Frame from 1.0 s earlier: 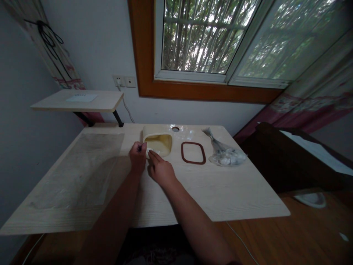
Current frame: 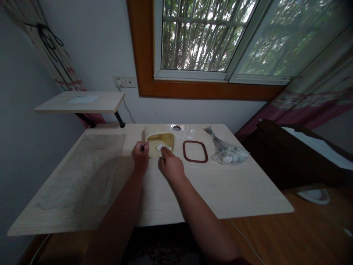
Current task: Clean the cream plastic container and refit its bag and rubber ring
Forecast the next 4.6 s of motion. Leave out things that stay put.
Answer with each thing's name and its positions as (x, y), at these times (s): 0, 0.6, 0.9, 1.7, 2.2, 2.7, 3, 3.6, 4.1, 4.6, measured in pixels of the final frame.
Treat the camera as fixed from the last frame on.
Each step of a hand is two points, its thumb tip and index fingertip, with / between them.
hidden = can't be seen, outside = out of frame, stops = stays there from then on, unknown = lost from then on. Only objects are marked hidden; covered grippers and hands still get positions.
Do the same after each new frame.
small white wipe: (160, 148) (150, 153) (155, 150) (158, 148) (154, 150) (152, 153) (154, 150) (151, 153) (154, 150) (153, 150)
right hand: (161, 161)/(158, 149) (155, 165)/(153, 151) (158, 164)/(156, 150) (161, 161)/(159, 149) (159, 162)/(155, 150) (157, 164)/(153, 151) (158, 163)/(155, 151) (156, 164)/(152, 152) (158, 162)/(155, 151) (159, 163)/(155, 151)

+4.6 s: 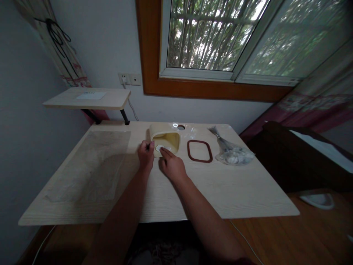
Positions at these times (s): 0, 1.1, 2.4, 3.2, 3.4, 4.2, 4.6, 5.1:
cream plastic container: (165, 140) (163, 140) (158, 143) (164, 139) stops

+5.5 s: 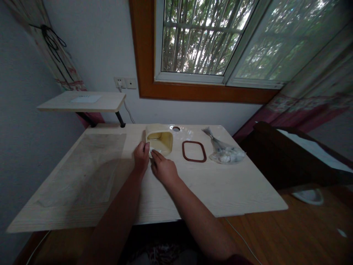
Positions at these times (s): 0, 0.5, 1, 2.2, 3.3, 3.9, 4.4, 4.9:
small white wipe: (151, 153) (151, 154) (151, 154) (155, 148) (154, 148) (156, 148) (153, 151) (150, 149)
right hand: (155, 163)/(152, 151) (155, 163)/(152, 151) (155, 163)/(152, 151) (158, 160)/(156, 149) (159, 161)/(156, 150) (160, 161)/(157, 149) (158, 160)/(155, 152) (152, 147)/(153, 148)

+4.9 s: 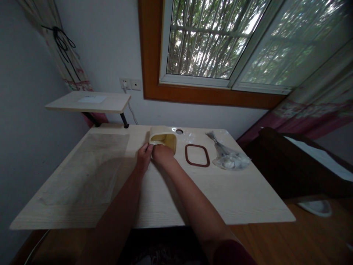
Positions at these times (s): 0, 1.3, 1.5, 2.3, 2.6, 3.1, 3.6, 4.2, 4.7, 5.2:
right hand: (155, 149)/(156, 151) (158, 146)/(162, 144) (157, 148)/(160, 148) (155, 148)/(155, 147) (155, 148)/(153, 146) (158, 146)/(161, 148) (160, 148)/(163, 148) (159, 148)/(162, 148) (159, 146)/(161, 148) (156, 146)/(155, 147)

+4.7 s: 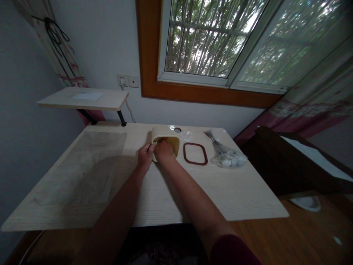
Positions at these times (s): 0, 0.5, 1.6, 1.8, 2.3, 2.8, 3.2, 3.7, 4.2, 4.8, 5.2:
right hand: (158, 145)/(160, 146) (154, 145)/(153, 146) (159, 142)/(162, 138) (159, 143)/(163, 141) (157, 147)/(160, 147) (157, 150)/(155, 147) (156, 149)/(160, 150) stops

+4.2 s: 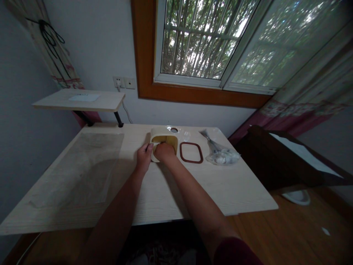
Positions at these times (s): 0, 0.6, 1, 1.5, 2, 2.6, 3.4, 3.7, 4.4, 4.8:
small white wipe: hidden hidden hidden hidden (154, 144) (155, 147) hidden hidden (158, 147) (164, 153)
right hand: (156, 149)/(159, 151) (155, 148)/(157, 151) (155, 148)/(157, 151) (155, 148)/(157, 150) (154, 148)/(155, 149) (156, 158)/(155, 156) (158, 151)/(160, 152) (159, 149)/(162, 150) (158, 151)/(160, 153) (158, 165)/(160, 159)

